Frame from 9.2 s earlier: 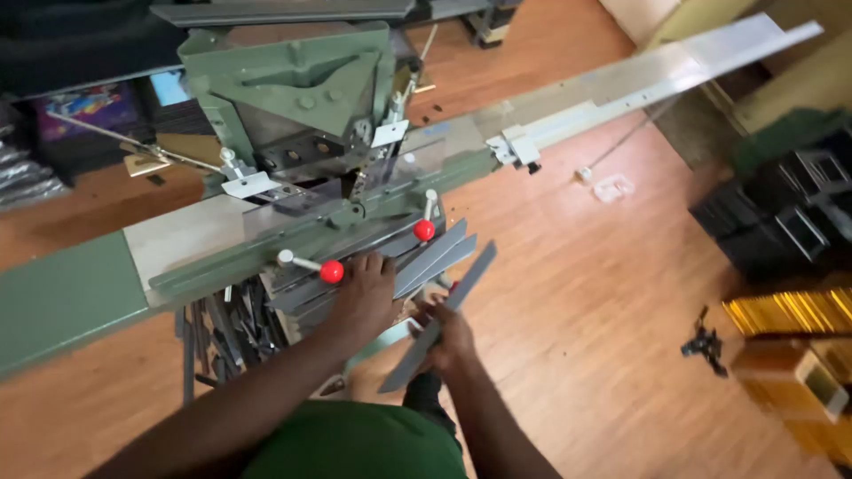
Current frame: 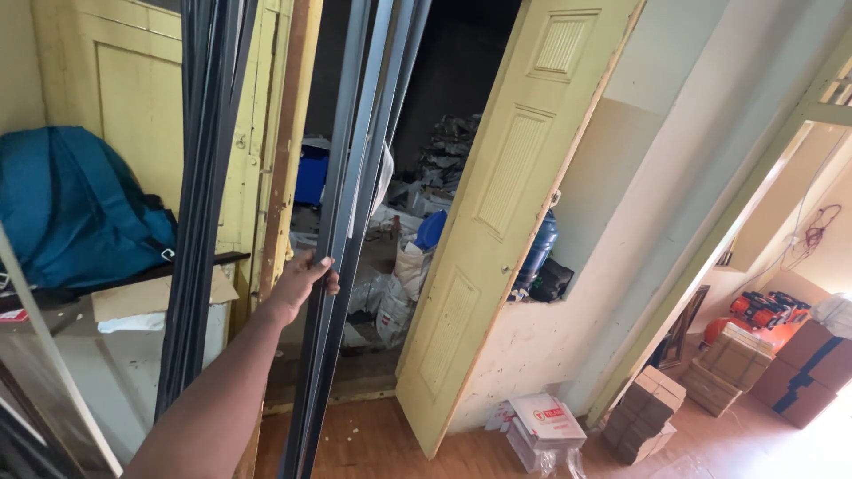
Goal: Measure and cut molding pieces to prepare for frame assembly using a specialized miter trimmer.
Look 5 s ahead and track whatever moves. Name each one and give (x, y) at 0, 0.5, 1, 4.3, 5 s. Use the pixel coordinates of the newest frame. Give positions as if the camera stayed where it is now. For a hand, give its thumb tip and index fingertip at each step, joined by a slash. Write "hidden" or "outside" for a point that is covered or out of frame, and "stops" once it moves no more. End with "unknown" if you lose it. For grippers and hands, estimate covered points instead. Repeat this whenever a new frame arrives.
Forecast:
long dark gray molding strip: (339, 226) (351, 271) (531, 423) hidden hidden
left hand: (329, 260)/(332, 265) (369, 308)/(349, 323) (539, 429)/outside unknown

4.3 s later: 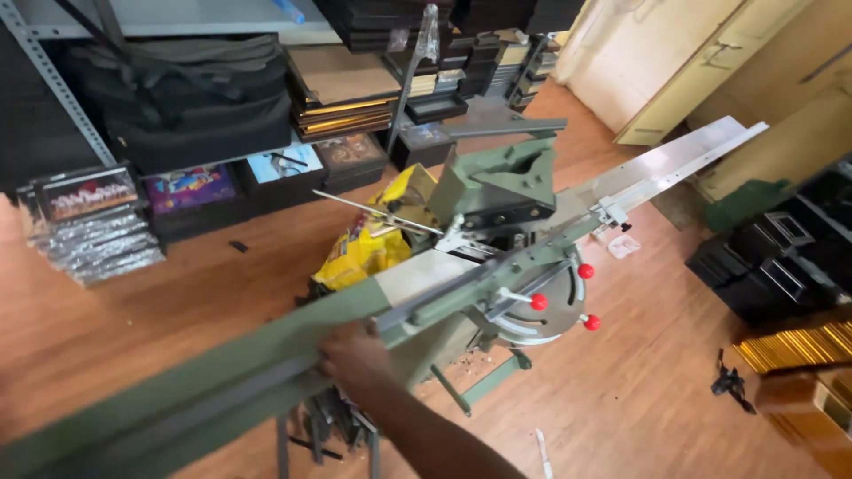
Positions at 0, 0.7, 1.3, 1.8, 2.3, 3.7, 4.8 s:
long dark gray molding strip: (286, 373) (370, 323) (371, 353) (405, 325) (409, 318) stops
lever with red ball knob: (591, 322) (591, 322) (584, 306) (583, 299) (582, 299) (586, 285) (584, 284)
green V-shaped cutter head: (513, 184) (513, 184) (513, 184) (513, 184) (513, 184) (512, 203) (500, 220)

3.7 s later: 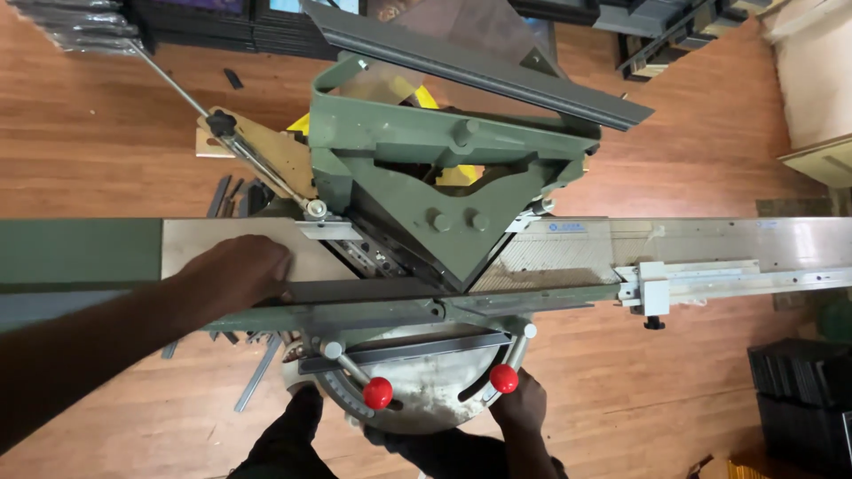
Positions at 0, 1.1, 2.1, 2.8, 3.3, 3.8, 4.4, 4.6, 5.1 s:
long dark gray molding strip: (233, 298) (238, 297) (236, 301) (236, 303) (242, 297) (225, 283) (193, 282) (192, 273) (214, 281)
lever with red ball knob: (518, 398) (523, 388) (530, 378) (534, 374) (537, 365) (501, 428) (481, 446) (477, 450) (486, 446)
green V-shaped cutter head: (455, 213) (447, 222) (440, 230) (447, 224) (430, 234) (442, 206) (438, 187) stops
left hand: (288, 295)/(269, 283) (285, 294)/(269, 283) (286, 296)/(266, 283) (284, 295)/(269, 284) (284, 298)/(267, 284) (286, 286)/(271, 273) (310, 272)/(309, 266) (311, 261)/(309, 253) (265, 282)/(271, 271)
right hand: (492, 378)/(501, 378) (498, 375)/(506, 373) (499, 368)/(508, 364) (502, 365)/(511, 362) (503, 360)/(511, 355) (475, 384)/(484, 386) (462, 385)/(476, 384) stops

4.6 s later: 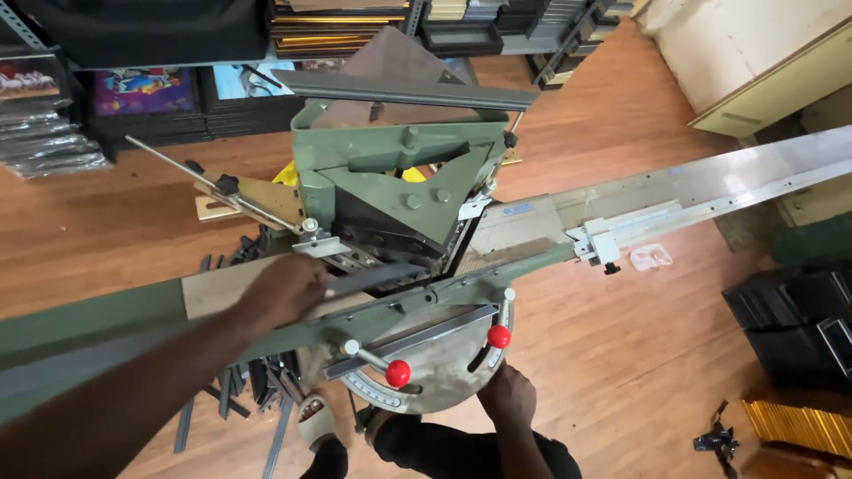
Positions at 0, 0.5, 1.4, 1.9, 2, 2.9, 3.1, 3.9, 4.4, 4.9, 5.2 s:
long dark gray molding strip: (226, 323) (248, 323) (278, 317) (319, 309) (322, 308) (324, 308) (307, 316) stops
lever with red ball knob: (506, 392) (507, 389) (508, 393) (506, 391) (508, 391) (509, 392) (514, 382) (512, 389) (522, 371) (522, 365) (526, 357)
green V-shaped cutter head: (413, 196) (413, 196) (413, 196) (413, 196) (413, 196) (413, 196) (409, 208) (406, 220) (406, 232) (410, 215) (407, 231)
left hand: (325, 290)/(321, 284) (292, 313)/(294, 305) (217, 333)/(223, 316) (314, 309)/(308, 304) (320, 310)/(318, 301) (303, 317)/(294, 312) (296, 319)/(283, 315) (302, 322)/(284, 314) stops
right hand: (482, 371)/(493, 367) (487, 369)/(494, 365) (489, 370)/(495, 368) (487, 373)/(493, 369) (486, 371)/(494, 368) (482, 372)/(494, 373) (482, 369)/(498, 369) (483, 368)/(497, 367) (494, 358)/(504, 357) (496, 356)/(506, 356) (499, 350)/(510, 348)

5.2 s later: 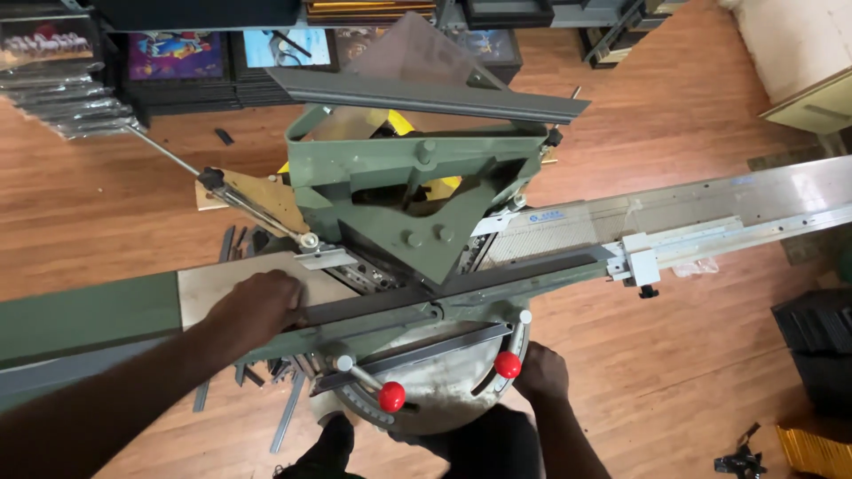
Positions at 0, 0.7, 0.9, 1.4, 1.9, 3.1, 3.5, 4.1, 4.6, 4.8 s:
long dark gray molding strip: (306, 317) (309, 313) (309, 314) (308, 318) (260, 331) (198, 339) (174, 340) (174, 340) (164, 343) (174, 343)
short gray mitered molding piece: hidden hidden hidden hidden (521, 269) (521, 269) (500, 277) (554, 270) (568, 245) (643, 243)
lever with red ball knob: (539, 370) (542, 361) (542, 361) (536, 382) (543, 362) (509, 411) stops
green V-shaped cutter head: (422, 229) (431, 226) (428, 235) (420, 235) (427, 240) (436, 197) stops
left hand: (301, 322)/(284, 307) (303, 317)/(286, 306) (303, 321)/(285, 310) (307, 319)/(288, 310) (302, 320)/(282, 310) (310, 306)/(290, 305) (305, 302)/(288, 302) (306, 305)/(294, 304) (307, 308)/(297, 307) (294, 310)/(296, 301)
right hand: (511, 358)/(523, 357) (514, 354)/(524, 351) (516, 353)/(524, 348) (510, 358)/(520, 359) (515, 353)/(522, 345) (555, 325)/(561, 315) (547, 264)/(540, 254) (623, 272)/(605, 252) (650, 246)/(628, 235) (658, 316)/(655, 312)

